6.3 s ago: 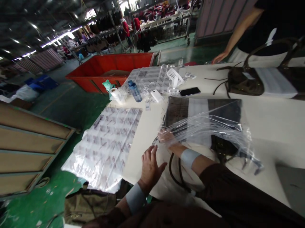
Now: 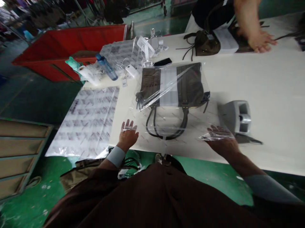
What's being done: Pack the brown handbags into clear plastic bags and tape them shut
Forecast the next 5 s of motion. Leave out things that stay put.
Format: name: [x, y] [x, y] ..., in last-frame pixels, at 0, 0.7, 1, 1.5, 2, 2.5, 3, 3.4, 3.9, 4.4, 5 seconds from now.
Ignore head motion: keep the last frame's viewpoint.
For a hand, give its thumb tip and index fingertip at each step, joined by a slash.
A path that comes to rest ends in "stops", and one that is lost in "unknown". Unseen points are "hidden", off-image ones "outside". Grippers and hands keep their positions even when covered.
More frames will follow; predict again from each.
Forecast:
clear plastic bag: [172, 104] [169, 113] stops
left hand: [138, 133]/[138, 127] [137, 160]/[139, 155] [156, 158]/[158, 151] [160, 150]/[161, 148] [164, 146]/[165, 144] [156, 144]/[158, 137] [150, 146]/[153, 138] [148, 147]/[149, 137] [158, 158]/[161, 147] [155, 149]/[157, 151] [154, 150]/[157, 143]
right hand: [204, 137]/[204, 134] [189, 166]/[190, 162] [158, 154]/[158, 158] [168, 149]/[171, 140] [170, 143]/[171, 141] [173, 149]/[173, 149] [173, 151]/[170, 148] [171, 152]/[169, 148] [170, 151]/[169, 147] [166, 159]/[163, 156] [169, 151]/[172, 145]

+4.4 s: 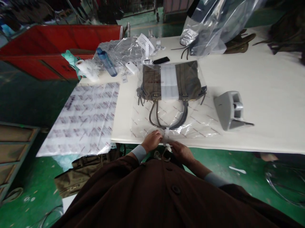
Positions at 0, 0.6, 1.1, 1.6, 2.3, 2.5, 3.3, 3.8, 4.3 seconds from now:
left hand: [161, 139]/[162, 140] [160, 140]/[162, 133] [168, 140]/[166, 127] [165, 129]/[164, 128] [166, 127]/[164, 128] [166, 128]/[164, 129] [166, 136]/[167, 134] [165, 140]/[166, 139] [167, 139]/[166, 140]
right hand: [172, 147]/[169, 145] [174, 140]/[176, 134] [178, 132]/[178, 133] [175, 137]/[175, 135] unknown

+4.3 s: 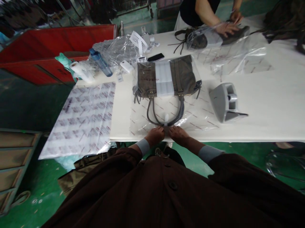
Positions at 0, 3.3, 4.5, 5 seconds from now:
right hand: [171, 133]/[170, 134] [223, 128]/[223, 130] [167, 132]/[168, 130] [170, 132]/[169, 128]

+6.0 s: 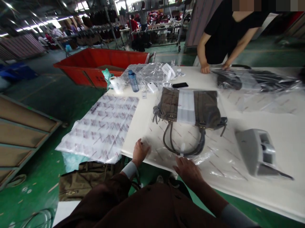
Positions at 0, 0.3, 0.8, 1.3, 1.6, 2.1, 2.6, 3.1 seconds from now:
clear plastic bag: [187, 128] [189, 127] [191, 124] [189, 121] [188, 121] [188, 120] [191, 120] [195, 126]
left hand: [149, 147]/[143, 140] [148, 149]/[146, 152] [147, 134]/[154, 122] [167, 120]/[164, 122] [173, 118]/[171, 117] [183, 137]/[186, 131] [187, 138]/[189, 132] [189, 140]/[191, 134]
right hand: [175, 164]/[174, 157] [159, 161]/[159, 146] [165, 149]/[160, 145] [177, 144]/[175, 145] [186, 143]/[183, 144] [186, 143]/[185, 143] [182, 157]/[186, 146] [251, 176]/[253, 179]

